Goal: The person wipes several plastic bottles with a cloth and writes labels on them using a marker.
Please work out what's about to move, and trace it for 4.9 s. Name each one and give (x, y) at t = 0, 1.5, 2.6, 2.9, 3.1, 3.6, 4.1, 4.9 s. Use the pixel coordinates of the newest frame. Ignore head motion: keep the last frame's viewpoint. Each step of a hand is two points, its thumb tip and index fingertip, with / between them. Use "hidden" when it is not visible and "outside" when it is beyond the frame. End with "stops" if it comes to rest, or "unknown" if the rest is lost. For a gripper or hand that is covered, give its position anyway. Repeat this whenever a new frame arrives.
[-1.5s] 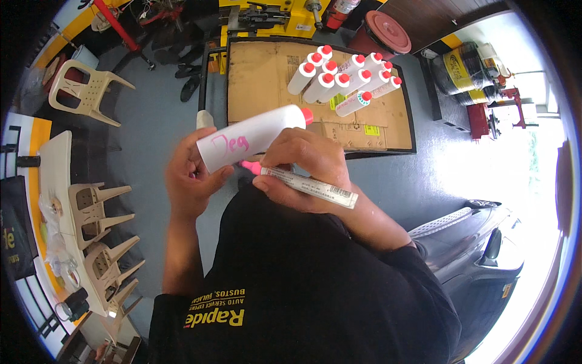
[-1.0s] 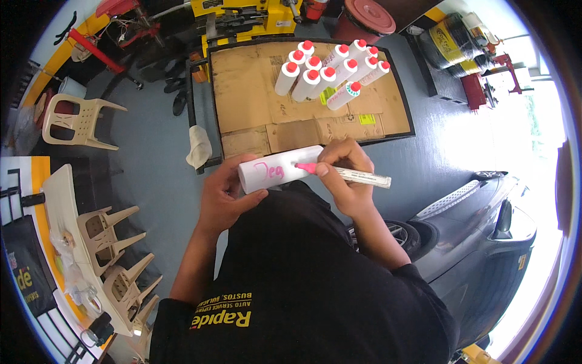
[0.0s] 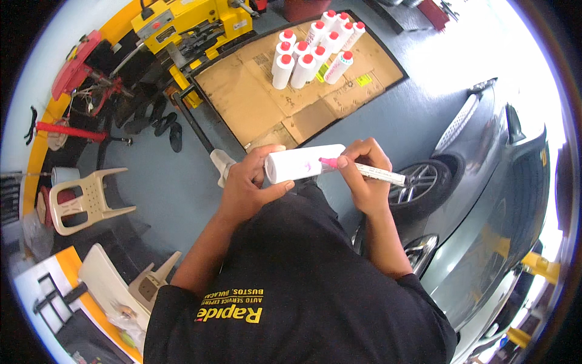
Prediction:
white bottle with red cap and pink writing: (306, 163) (290, 177) (288, 176) (288, 176) (287, 177) (285, 179) (285, 178) (281, 176)
pink paint marker: (366, 170) (355, 202) (368, 198) (364, 201) (363, 203) (359, 203) (356, 203) (350, 201)
left hand: (286, 186)/(278, 151) (269, 199)/(263, 155) (260, 197)/(255, 154) (260, 199)/(254, 156) (260, 199)/(255, 156) (258, 202)/(252, 159) (256, 201)/(250, 158) (252, 199)/(245, 156)
right hand: (340, 158)/(350, 162) (331, 179)/(342, 191) (344, 175)/(352, 187) (339, 178)/(347, 190) (338, 180)/(347, 191) (333, 180)/(344, 192) unknown

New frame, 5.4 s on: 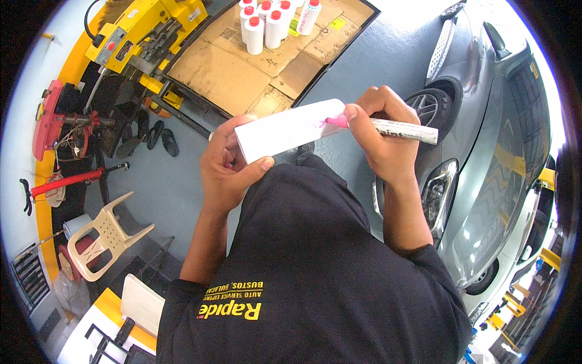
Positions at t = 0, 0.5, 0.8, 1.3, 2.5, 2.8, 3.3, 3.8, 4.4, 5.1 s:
white bottle with red cap and pink writing: (290, 130) (288, 129) (289, 128) (281, 106) (283, 99) stops
pink paint marker: (383, 128) (383, 122) (390, 111) (371, 68) (321, 58) (355, 50) (393, 30) (391, 26) (363, 26) (359, 16)
small marker cap: hidden hidden hidden hidden (301, 122) (246, 49) (325, 43) (363, 39) (351, 18) (352, 9)
white bottle with red cap: (254, 35) (254, 35) (254, 35) (254, 35) (254, 35) (254, 35) (254, 35) (254, 35) (254, 35) (285, 63)
left hand: (268, 160)/(247, 117) (266, 159)/(245, 115) (265, 158)/(244, 115) (259, 140)/(243, 110) (279, 132)/(262, 124) (244, 60)/(232, 56) (294, 57)/(297, 57) (338, 53)/(335, 59) (262, 41)/(233, 39) (274, 74)/(252, 69)
right hand: (349, 108)/(363, 121) (352, 104)/(363, 116) (360, 93)/(370, 110) (352, 58)/(345, 52) (301, 73)/(295, 63) (333, 61)/(328, 55) (375, 39)/(353, 46) (360, 45)/(349, 52) (351, 36)/(347, 28) (324, 52)/(309, 35)

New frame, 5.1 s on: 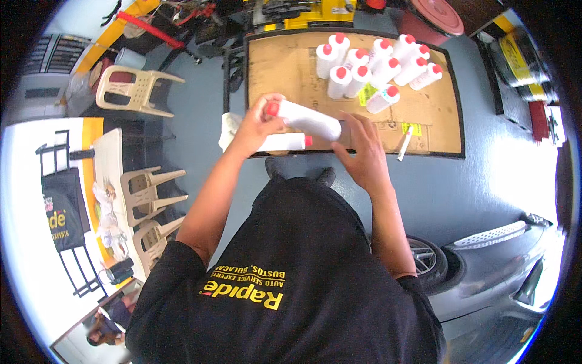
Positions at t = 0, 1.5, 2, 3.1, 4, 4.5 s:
off-white cloth: (229, 130) (316, 107) (291, 117) (326, 176) (257, 150) (198, 131)
white bottle with red cap: (305, 119) (316, 135) (332, 135) (367, 129) (296, 93) (293, 98)
left hand: (287, 120)/(282, 99) (331, 123)/(327, 107) (276, 91)/(309, 101) (347, 138)/(360, 157) (253, 108)/(269, 132) (173, 111)/(207, 106)
right hand: (340, 141)/(346, 116) (327, 82)/(336, 88) (378, 82)/(367, 86) (391, 76)/(395, 57) (311, 41)/(317, 41) (298, 82)/(311, 82)

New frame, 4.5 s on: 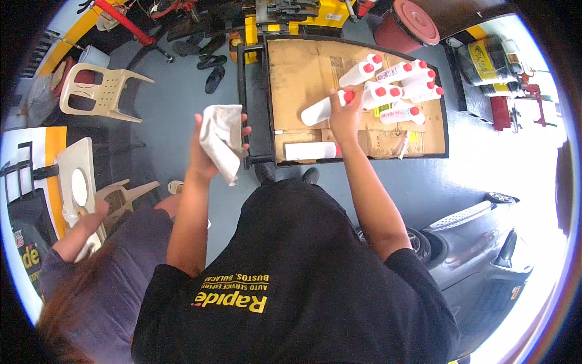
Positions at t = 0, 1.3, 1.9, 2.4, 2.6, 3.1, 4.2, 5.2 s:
off-white cloth: (222, 138) (333, 68) (397, 167) (403, 105) (401, 127) (407, 107) (384, 93) (427, 133)
white bottle with red cap: (325, 108) (286, 103) stops
white bottle with red cap: (356, 75) (371, 86) (412, 115) (417, 93) (415, 109) (405, 88) (403, 91) (452, 140)
left hand: (195, 112)/(237, 109) (351, 92)/(336, 78) (404, 120)/(409, 136) (424, 125)/(401, 90) (415, 139)/(398, 108) (424, 122)/(394, 85) (381, 41)/(387, 41) (456, 103)/(436, 84)
right hand: (334, 93)/(345, 94) (382, 78)/(386, 65) (430, 82)/(416, 89) (418, 107)/(405, 89) (419, 99)/(406, 85) (410, 76)/(396, 69) (413, 115)/(401, 86) (457, 137)/(414, 153)

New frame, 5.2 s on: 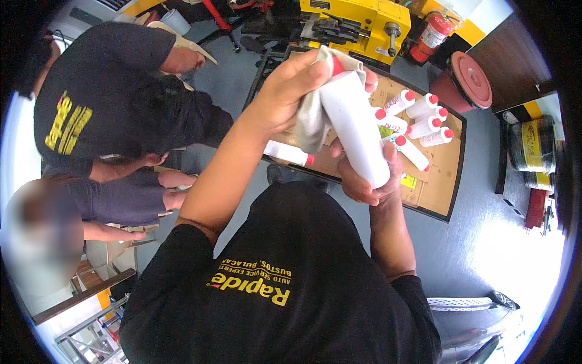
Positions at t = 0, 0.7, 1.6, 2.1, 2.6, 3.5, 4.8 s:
off-white cloth: (314, 111) (212, 135) (252, 143) (352, 97) (368, 137) (431, 87) (361, 121)
white bottle with red cap: (355, 126) (299, 88) (287, 88) stops
white bottle with red cap: (356, 114) (356, 114) (356, 117) (364, 108) (411, 128) (423, 119) (404, 120)
left hand: (325, 64)/(360, 70) (193, 114)/(216, 105) (218, 128)/(245, 122) (346, 106)/(354, 93) (378, 141)/(379, 131) (418, 105)/(420, 93) (372, 121)/(369, 123)
right hand: (397, 143)/(332, 150) (297, 104)/(304, 89) (368, 121)/(370, 105) (353, 101)/(362, 96) (445, 101)/(432, 95) (421, 105)/(427, 96) (413, 118)/(406, 101)

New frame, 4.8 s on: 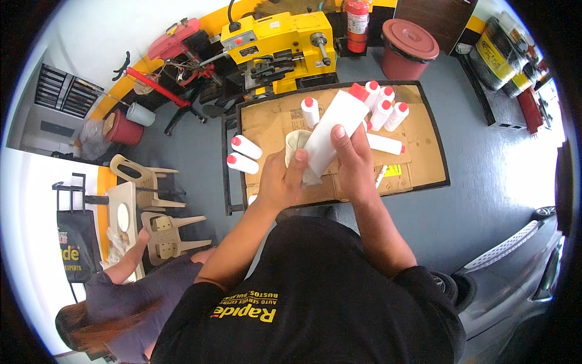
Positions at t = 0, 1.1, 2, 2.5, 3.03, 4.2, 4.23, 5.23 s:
off-white cloth: (298, 153) (309, 148) (277, 163) (260, 160) (268, 137) (265, 206) (259, 208) (237, 187)
white bottle with red cap: (335, 130) (346, 170) (293, 169) (281, 143) (264, 138) (253, 137) (252, 142) (241, 152)
white bottle with red cap: (310, 112) (310, 112) (310, 112) (310, 112) (310, 112) (310, 112) (310, 112) (293, 114)
left hand: (302, 150)/(311, 149) (304, 111)/(329, 114) (240, 135)/(292, 116) (231, 147)/(264, 127) (283, 140)/(294, 121) (257, 193)/(270, 194) (252, 194)/(265, 193) (221, 179)/(243, 170)
right hand: (336, 125)/(331, 110) (365, 142)/(319, 141) (332, 154)/(296, 180) (305, 161)/(315, 138) (301, 152)/(308, 113) (258, 137)/(262, 118) (259, 142)/(262, 123) (305, 112)/(309, 92)

